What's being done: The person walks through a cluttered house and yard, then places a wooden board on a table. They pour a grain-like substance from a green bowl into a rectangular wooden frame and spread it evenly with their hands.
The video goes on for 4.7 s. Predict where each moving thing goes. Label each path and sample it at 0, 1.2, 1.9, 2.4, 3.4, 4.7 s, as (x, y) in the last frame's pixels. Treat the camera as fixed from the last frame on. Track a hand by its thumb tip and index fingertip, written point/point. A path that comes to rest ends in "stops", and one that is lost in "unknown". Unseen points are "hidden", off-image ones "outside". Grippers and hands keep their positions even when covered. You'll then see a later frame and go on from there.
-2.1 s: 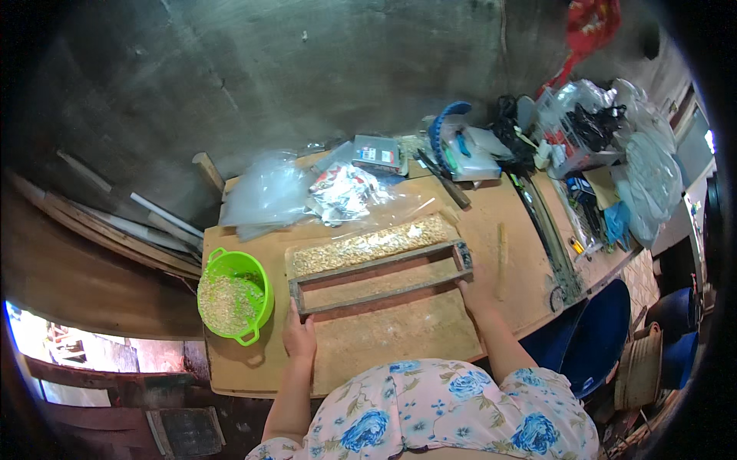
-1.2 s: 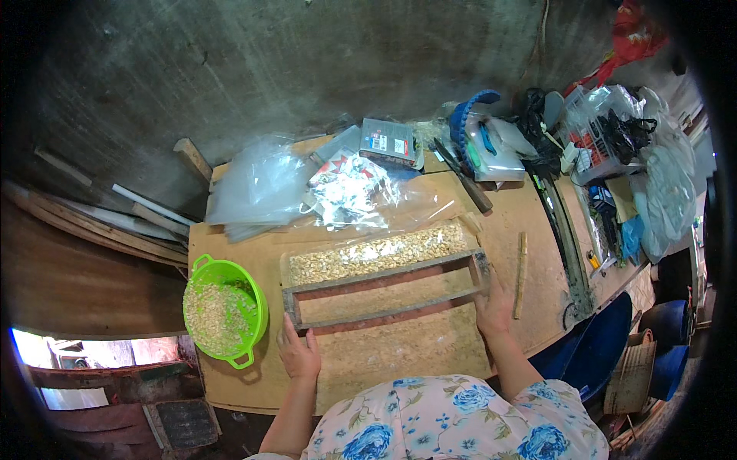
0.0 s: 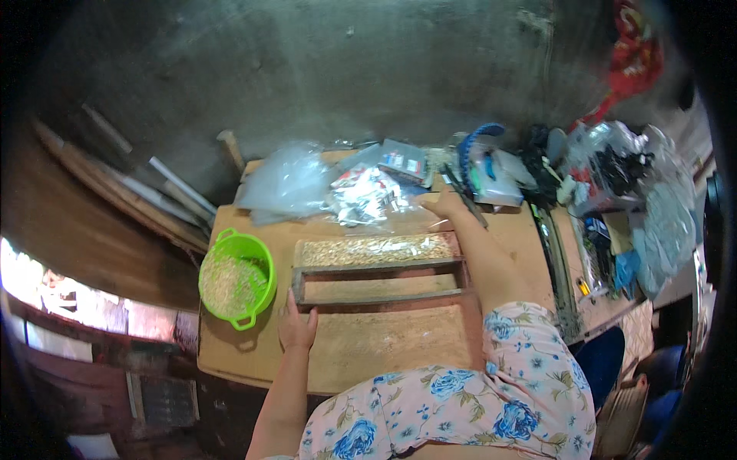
clear plastic sheet: (386, 214) (409, 178) (387, 310) (384, 273) (381, 292) (377, 283)
left hand: (311, 313)/(284, 293) (319, 316)/(282, 294) (402, 269)/(410, 242) (306, 226)/(307, 222) (320, 330)/(318, 324) (310, 316)/(300, 284)
right hand: (415, 207)/(436, 192) (387, 154)/(370, 146) (410, 249)/(408, 238) (472, 187)/(470, 184) (451, 316)/(446, 305) (459, 289)/(458, 265)

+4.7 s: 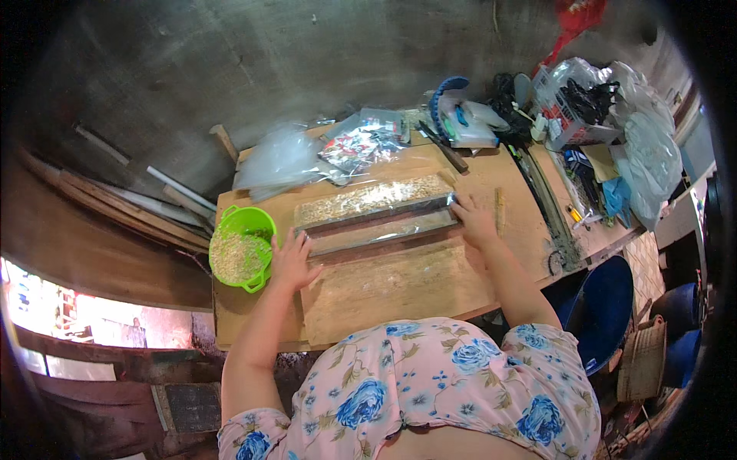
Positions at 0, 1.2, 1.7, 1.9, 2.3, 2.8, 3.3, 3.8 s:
flat wooden stick: (500, 213) (500, 213) (500, 213) (500, 213) (500, 213) (504, 221) (442, 223) (441, 215)
left hand: (319, 268)/(307, 239) (316, 269)/(311, 245) (322, 265)/(310, 251) (331, 260)/(316, 249) (368, 242)/(364, 242) (392, 247)/(401, 226) unknown
right hand: (457, 228)/(453, 205) (459, 219)/(455, 220) (453, 220)/(454, 221) (443, 212)/(436, 210) (414, 227)/(404, 219) (497, 240)/(504, 231) (455, 249)/(452, 236) (451, 240)/(451, 229)

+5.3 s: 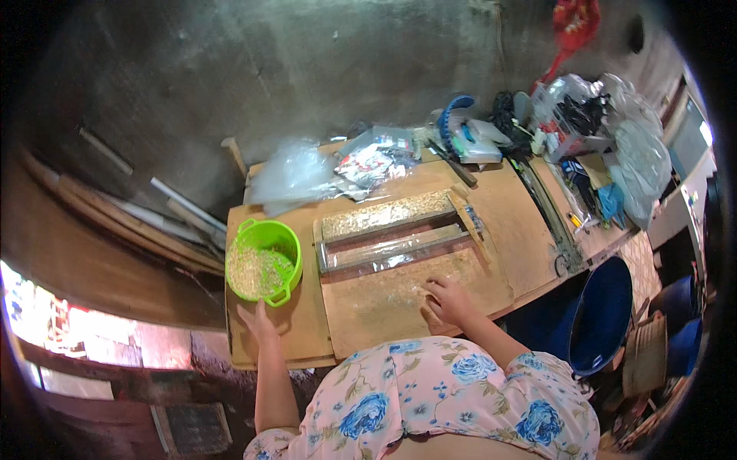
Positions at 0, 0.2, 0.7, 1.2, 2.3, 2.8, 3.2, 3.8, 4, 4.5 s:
green plastic colander bowl: (264, 262) (262, 262) (361, 258) (563, 389) (581, 327) (549, 280) (545, 300) (550, 287) (541, 288) (593, 306)
left hand: (260, 299)/(247, 299) (266, 291)/(274, 292) (348, 314)/(348, 301) (535, 399)/(538, 393) (572, 282)/(571, 270) (573, 285)/(573, 274) (572, 283)/(572, 272) (572, 284)/(572, 273) (573, 284)/(571, 273) (582, 305)/(582, 290)
right hand: (430, 298)/(426, 285) (424, 316)/(419, 301) (467, 342)/(485, 306) (559, 414)/(563, 400) (571, 326)/(582, 336) (540, 285)/(545, 288) (551, 319)/(543, 313) (542, 297)/(548, 297) (540, 303)/(541, 301) (589, 330)/(592, 323)

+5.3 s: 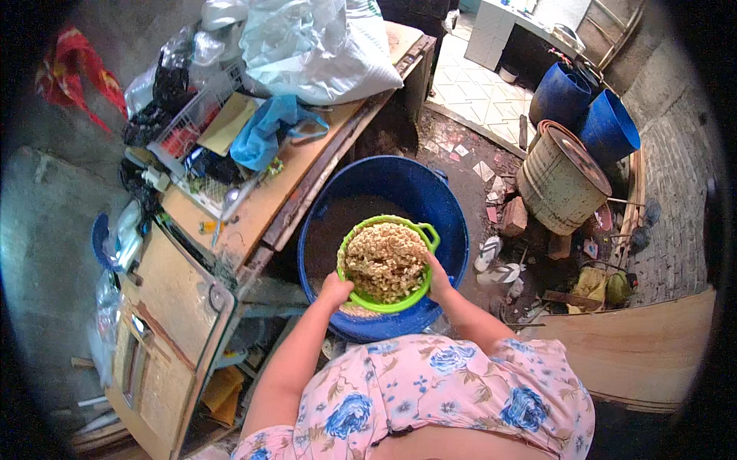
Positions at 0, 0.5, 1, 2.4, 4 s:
green plastic colander bowl: (386, 263) (379, 272) (232, 406) (136, 373) (131, 405)
left hand: (351, 286)/(354, 278) (347, 302)/(350, 295) (214, 450)/(219, 419) (150, 399)/(149, 383) (140, 426)/(142, 411)
right hand: (426, 253)/(413, 248) (427, 244)/(410, 248) (272, 408)/(250, 352) (126, 375)/(128, 335) (121, 404)/(121, 372)

